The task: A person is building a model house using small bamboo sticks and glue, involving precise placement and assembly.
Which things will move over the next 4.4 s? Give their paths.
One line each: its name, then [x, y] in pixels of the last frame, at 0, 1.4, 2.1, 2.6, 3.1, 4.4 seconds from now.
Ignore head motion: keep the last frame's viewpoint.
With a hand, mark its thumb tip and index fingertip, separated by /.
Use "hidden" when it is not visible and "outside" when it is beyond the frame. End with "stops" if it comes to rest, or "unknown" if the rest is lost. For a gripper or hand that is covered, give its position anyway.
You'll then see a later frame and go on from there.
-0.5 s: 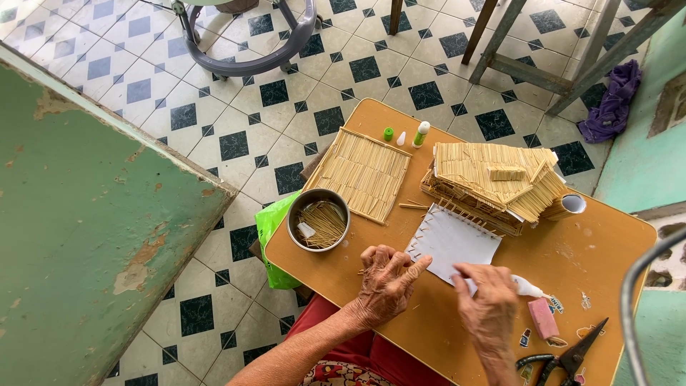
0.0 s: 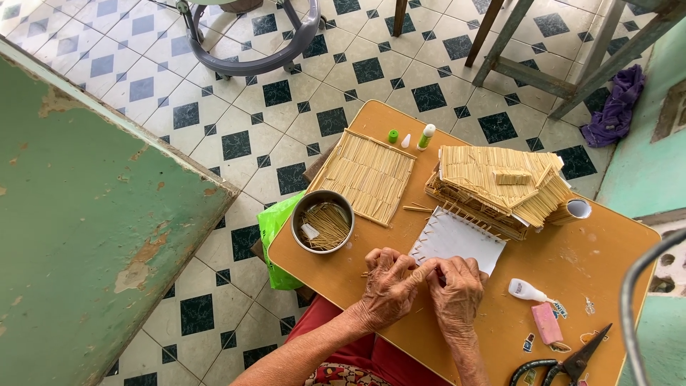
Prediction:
left hand: [415, 273]/[435, 259] [407, 276]/[416, 263] [409, 271]/[424, 259] [428, 256]/[426, 264] [426, 257]/[426, 269] [432, 260]/[429, 261]

